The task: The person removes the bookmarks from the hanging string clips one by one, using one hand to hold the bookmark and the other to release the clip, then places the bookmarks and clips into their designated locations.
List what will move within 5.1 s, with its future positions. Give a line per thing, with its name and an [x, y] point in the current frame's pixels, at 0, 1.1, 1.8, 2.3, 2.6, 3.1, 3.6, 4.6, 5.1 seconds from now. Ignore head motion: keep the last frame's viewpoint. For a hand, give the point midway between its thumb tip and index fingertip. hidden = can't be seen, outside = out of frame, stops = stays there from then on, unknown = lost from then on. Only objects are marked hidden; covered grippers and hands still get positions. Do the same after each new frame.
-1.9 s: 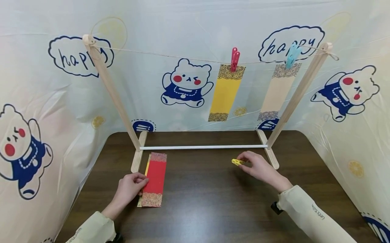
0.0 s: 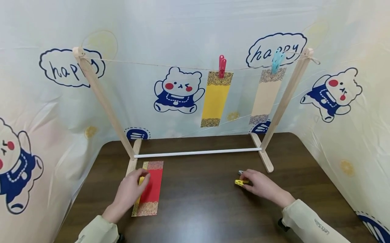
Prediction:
left hand: [143, 176] [145, 171] [151, 169] [155, 163] [160, 163] [171, 153] [175, 140] [193, 115] [197, 112]
right hand: [236, 184] [236, 180] [234, 173] [233, 160] [233, 157] [235, 144] [234, 125] [233, 76] [221, 59]

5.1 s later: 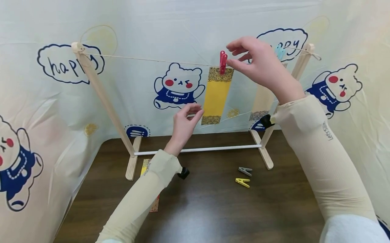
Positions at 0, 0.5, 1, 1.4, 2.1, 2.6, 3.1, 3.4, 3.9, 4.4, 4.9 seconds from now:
yellow bookmark: [216, 97] [216, 97] [218, 97] [218, 96] [218, 95] [217, 98] [215, 101] [215, 108] [215, 111] [212, 114] [210, 117]
red clip: [223, 63] [223, 62] [222, 62] [222, 61] [222, 57] [226, 52] [232, 65] [240, 76] [239, 89] [238, 93] [235, 98]
left hand: [197, 109] [199, 108] [202, 109] [203, 108] [202, 108] [202, 109] [200, 114] [201, 120] [200, 124] [198, 128] [196, 130]
right hand: [222, 55] [217, 53] [215, 54] [215, 54] [217, 48] [225, 42] [232, 56] [239, 69] [236, 83] [234, 88] [231, 93]

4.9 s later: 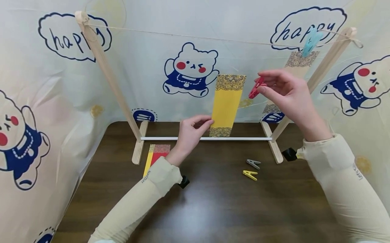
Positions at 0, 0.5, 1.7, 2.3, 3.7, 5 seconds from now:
yellow bookmark: [227, 107] [222, 115] [210, 136] [203, 141] [183, 163] [165, 170]
red clip: [257, 88] [256, 92] [251, 119] [249, 129] [249, 156] [245, 173]
left hand: [208, 121] [205, 126] [193, 148] [185, 152] [167, 168] [149, 173]
right hand: [253, 82] [255, 87] [250, 119] [247, 130] [245, 160] [239, 174]

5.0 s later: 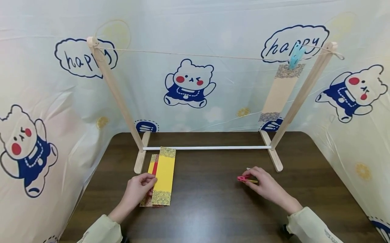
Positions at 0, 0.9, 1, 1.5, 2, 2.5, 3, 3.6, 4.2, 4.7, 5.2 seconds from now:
red clip: [243, 179] [244, 183] [244, 184] [244, 187] stops
left hand: [151, 180] [148, 183] [148, 183] [148, 185] [150, 180] [160, 173] [175, 163] [194, 151] [208, 138] [221, 130] [237, 116]
right hand: [238, 181] [240, 185] [240, 186] [240, 190] [239, 191] [243, 182] [248, 166] [259, 149] [268, 128] [278, 107] [297, 73]

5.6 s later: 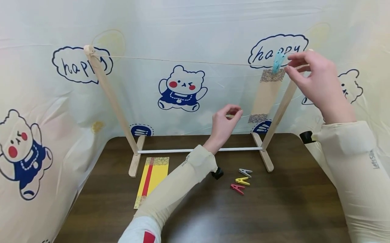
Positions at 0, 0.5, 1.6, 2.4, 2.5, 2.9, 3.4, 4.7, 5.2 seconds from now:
beige bookmark: [266, 97] [266, 97] [269, 99] [264, 100] [264, 99] [262, 102] [259, 106] [248, 117] [242, 121]
light blue clip: [278, 61] [278, 61] [278, 62] [275, 60] [275, 60] [274, 58] [273, 61] [266, 96] [263, 106]
left hand: [238, 110] [245, 105] [255, 105] [251, 106] [250, 106] [249, 108] [245, 112] [235, 123] [230, 128]
right hand: [283, 61] [275, 53] [274, 54] [273, 53] [273, 52] [272, 51] [271, 56] [264, 94] [261, 104]

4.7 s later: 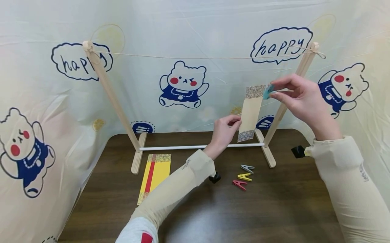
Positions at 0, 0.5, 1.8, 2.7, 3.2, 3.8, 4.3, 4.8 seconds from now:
beige bookmark: [250, 114] [244, 118] [229, 134] [223, 142] [214, 147] [203, 153] [196, 158] [188, 162]
light blue clip: [269, 92] [266, 102] [258, 123] [250, 133] [243, 142] [235, 150] [231, 155] [230, 162]
left hand: [237, 120] [232, 124] [217, 140] [210, 148] [202, 154] [190, 159] [183, 165] [175, 169]
right hand: [267, 90] [264, 100] [253, 122] [246, 134] [241, 142] [233, 150] [230, 155] [229, 162]

